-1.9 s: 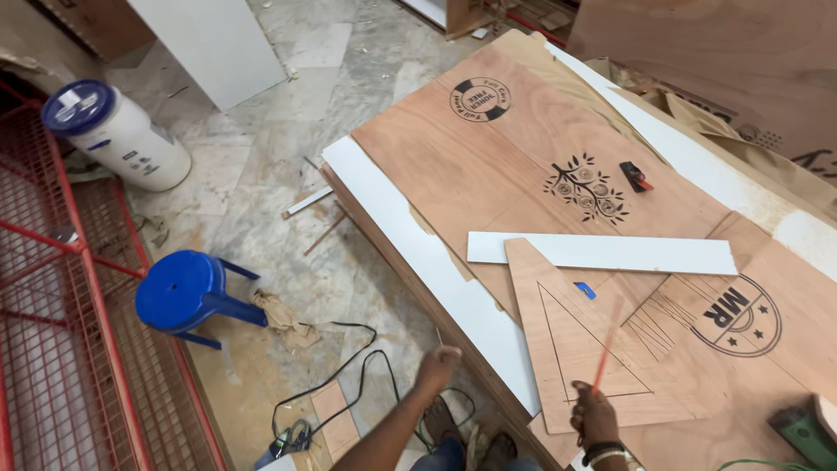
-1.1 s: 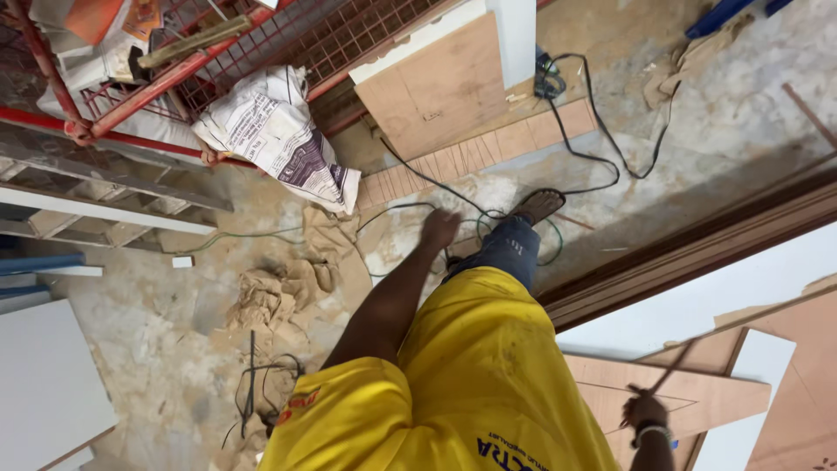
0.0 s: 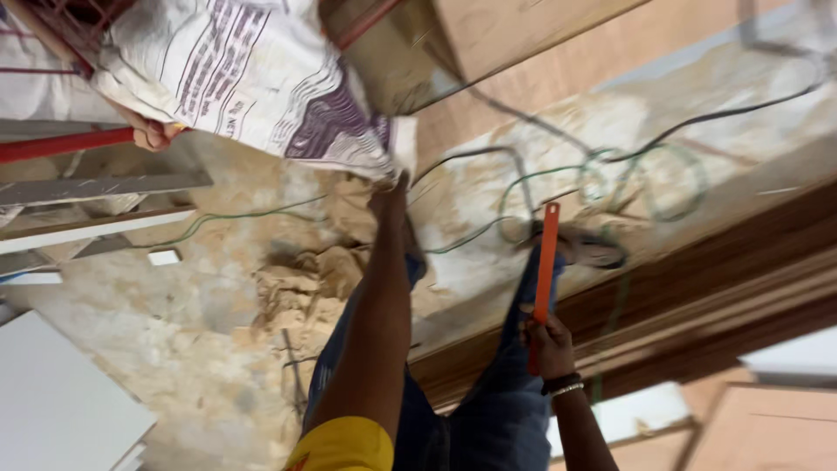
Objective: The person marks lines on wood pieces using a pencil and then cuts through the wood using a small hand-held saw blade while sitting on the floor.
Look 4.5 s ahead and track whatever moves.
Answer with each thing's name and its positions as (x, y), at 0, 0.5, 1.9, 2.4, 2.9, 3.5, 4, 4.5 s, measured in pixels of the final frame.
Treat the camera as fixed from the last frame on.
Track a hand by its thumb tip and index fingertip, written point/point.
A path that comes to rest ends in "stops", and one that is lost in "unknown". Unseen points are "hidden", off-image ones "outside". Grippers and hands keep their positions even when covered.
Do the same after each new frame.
orange hacksaw blade: (544, 288) (492, 321) (429, 213) (363, 122) (492, 125) (553, 209) (546, 202) (536, 208)
white sack with purple print: (249, 85) (243, 123) (352, 205) (311, 92) (408, 16) outside (374, 8) outside
left hand: (410, 169)/(390, 185) (300, 216)/(305, 216) (275, 233)/(289, 230) (353, 81)/(366, 89) (406, 7)/(416, 20) outside outside outside
right hand: (530, 323)/(521, 316) (480, 353)/(475, 341) (393, 228)/(394, 224) (336, 143)/(344, 142) (469, 131)/(462, 138) (538, 210)/(525, 215) (534, 204)/(522, 211) (520, 210)/(509, 213)

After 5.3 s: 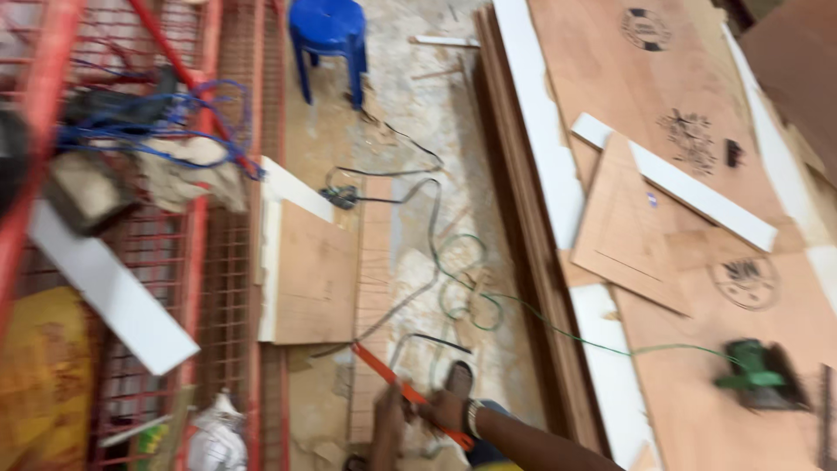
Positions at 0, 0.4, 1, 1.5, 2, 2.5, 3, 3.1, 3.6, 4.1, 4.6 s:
orange hacksaw blade: (409, 394) (471, 313) (598, 326) (537, 160) (519, 107) (513, 97) (506, 90) (501, 90) (500, 84) (499, 79) (434, 51)
triangular plywood piece with cut lines: (625, 233) (625, 233) (625, 233) (625, 233) (647, 191) (625, 192) (607, 220) (601, 221) (615, 217) (748, 129) outside
left hand: (397, 376)/(413, 378) (436, 327)/(440, 328) (457, 250)/(457, 253) (548, 163)/(543, 168) (525, 106)/(523, 109) (515, 100)/(512, 105) (510, 90)/(504, 95) (507, 91)/(500, 97) (505, 85)/(498, 91) (508, 77)/(502, 84) (448, 36)/(448, 44)
right hand: (413, 407)/(420, 422) (479, 340)/(475, 342) (583, 316)/(575, 313) (532, 188)/(523, 193) (613, 125)/(610, 137) (632, 139)/(659, 152) (611, 151)/(629, 166) (612, 149)/(622, 167) (644, 161)/(645, 173) (785, 69)/(784, 89) outside

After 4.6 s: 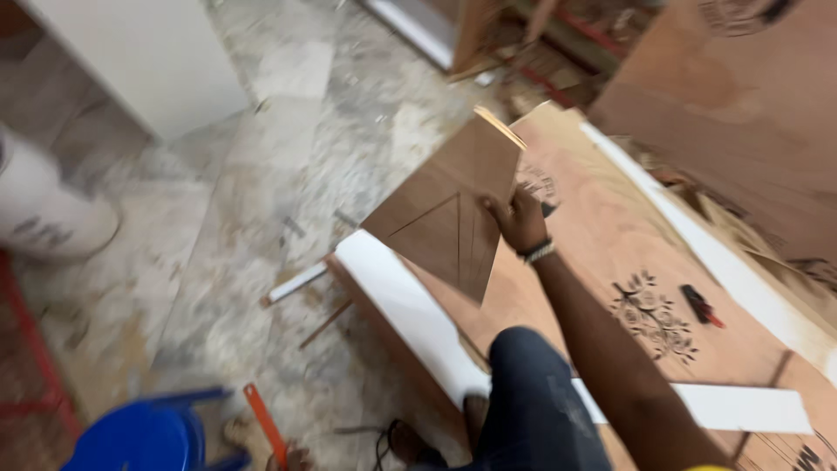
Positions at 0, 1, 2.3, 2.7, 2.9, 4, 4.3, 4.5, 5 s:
orange hacksaw blade: (279, 445) (308, 346) (419, 231) (491, 249) (486, 294) (468, 296) (470, 305) stops
triangular plywood piece with cut lines: (445, 216) (386, 235) (458, 235) (424, 247) (418, 240) (390, 237) (400, 243) (404, 251) (410, 257)
left hand: (288, 398)/(295, 390) (322, 349)/(330, 346) (448, 241)/(440, 233) (431, 254)/(401, 256) (422, 253)/(401, 254) (387, 261)/(380, 279) (399, 273)/(380, 275) (402, 279)/(373, 287) (416, 278)/(397, 278)
right hand: (486, 199)/(496, 190) (385, 183)/(388, 182) (463, 246)/(449, 244) (512, 276)/(496, 269) (515, 307)/(494, 301) (497, 308)/(480, 304) (498, 315)/(481, 308) stops

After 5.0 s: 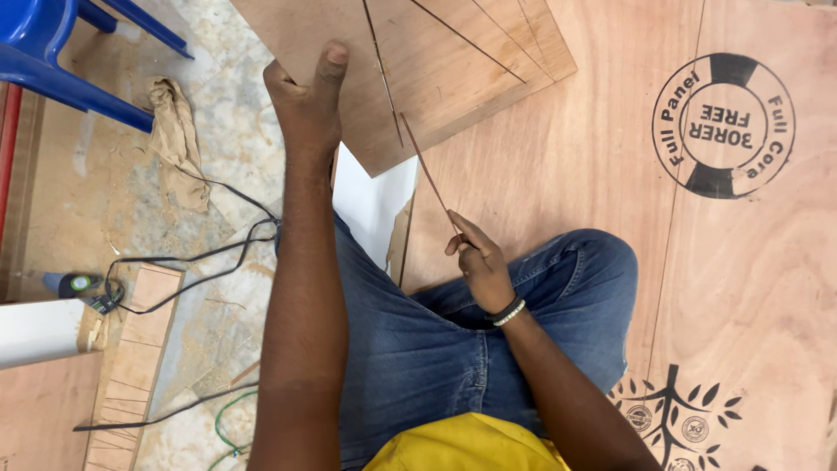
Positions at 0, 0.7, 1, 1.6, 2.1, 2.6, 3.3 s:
orange hacksaw blade: (442, 203) (439, 199) (441, 203) (433, 200) (429, 170) (425, 167) (422, 166)
triangular plywood piece with cut lines: (412, 52) (409, 32) (399, 15) (403, 23) outside outside (421, 21)
left hand: (341, 51)/(338, 42) (342, 49)/(340, 45) (340, 47)/(333, 38) (346, 43)/(343, 51) (356, 63)/(347, 56) (383, 92)/(363, 87) (388, 84)/(369, 79)
right hand: (464, 251)/(450, 213) (463, 250)/(448, 212) (461, 249)/(448, 211) (454, 240)/(437, 203) (443, 196)/(427, 169) (428, 179)/(420, 159) (428, 177)/(418, 155)

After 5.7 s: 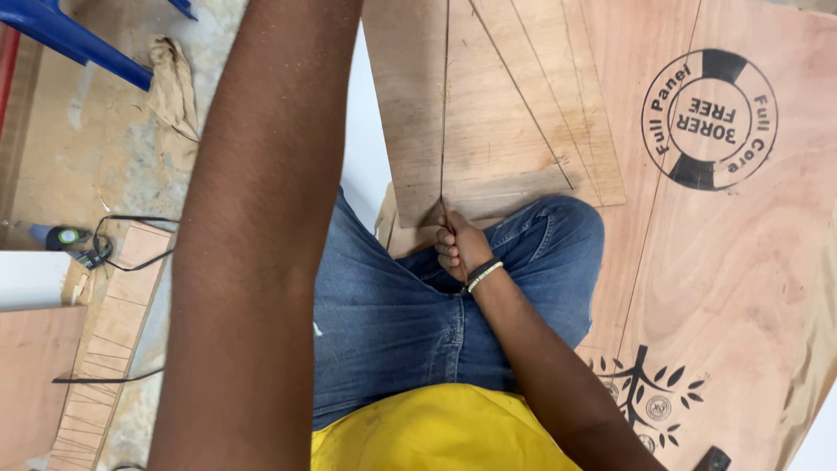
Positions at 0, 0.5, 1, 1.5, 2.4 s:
orange hacksaw blade: (447, 216) (447, 229) (439, 228) (427, 165) (417, 102)
triangular plywood piece with cut lines: hidden hidden (423, 57) (437, 28) (425, 29)
right hand: (449, 210)/(440, 221) (448, 213)/(440, 226) (443, 227)/(439, 242) (441, 170)/(428, 189) (440, 117)/(419, 116)

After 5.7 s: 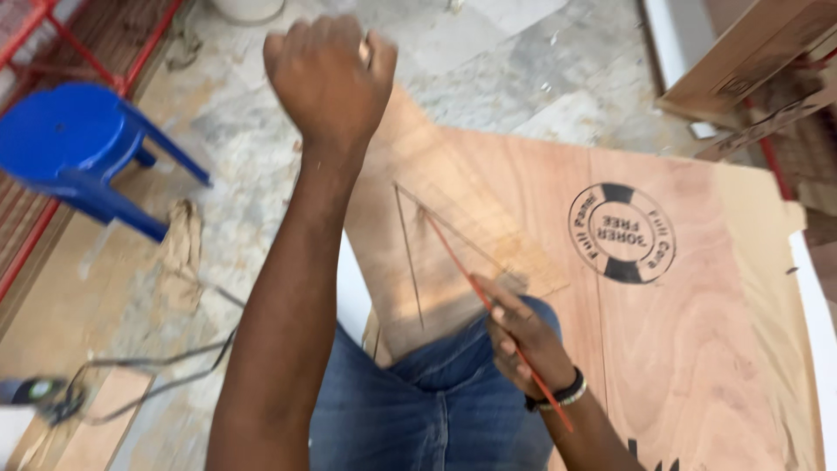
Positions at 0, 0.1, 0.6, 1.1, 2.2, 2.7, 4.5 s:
orange hacksaw blade: (494, 314) (513, 324) (457, 275) (479, 285) (472, 292) (480, 292) (644, 352)
triangular plywood piece with cut lines: (432, 229) (432, 226) (423, 219) (430, 217) (459, 218) stops
left hand: (378, 27)/(351, 46) (370, 31)/(351, 59) (366, 30)/(353, 54) (379, 40)/(363, 50) (408, 79)/(387, 88) (433, 89)/(398, 108) (425, 57)/(399, 68)
right hand: (504, 308)/(480, 279) (511, 307)/(486, 282) (455, 249)/(433, 230) (473, 262)/(451, 240) (457, 258)/(435, 255) (457, 253)/(463, 273) (640, 346)/(623, 364)

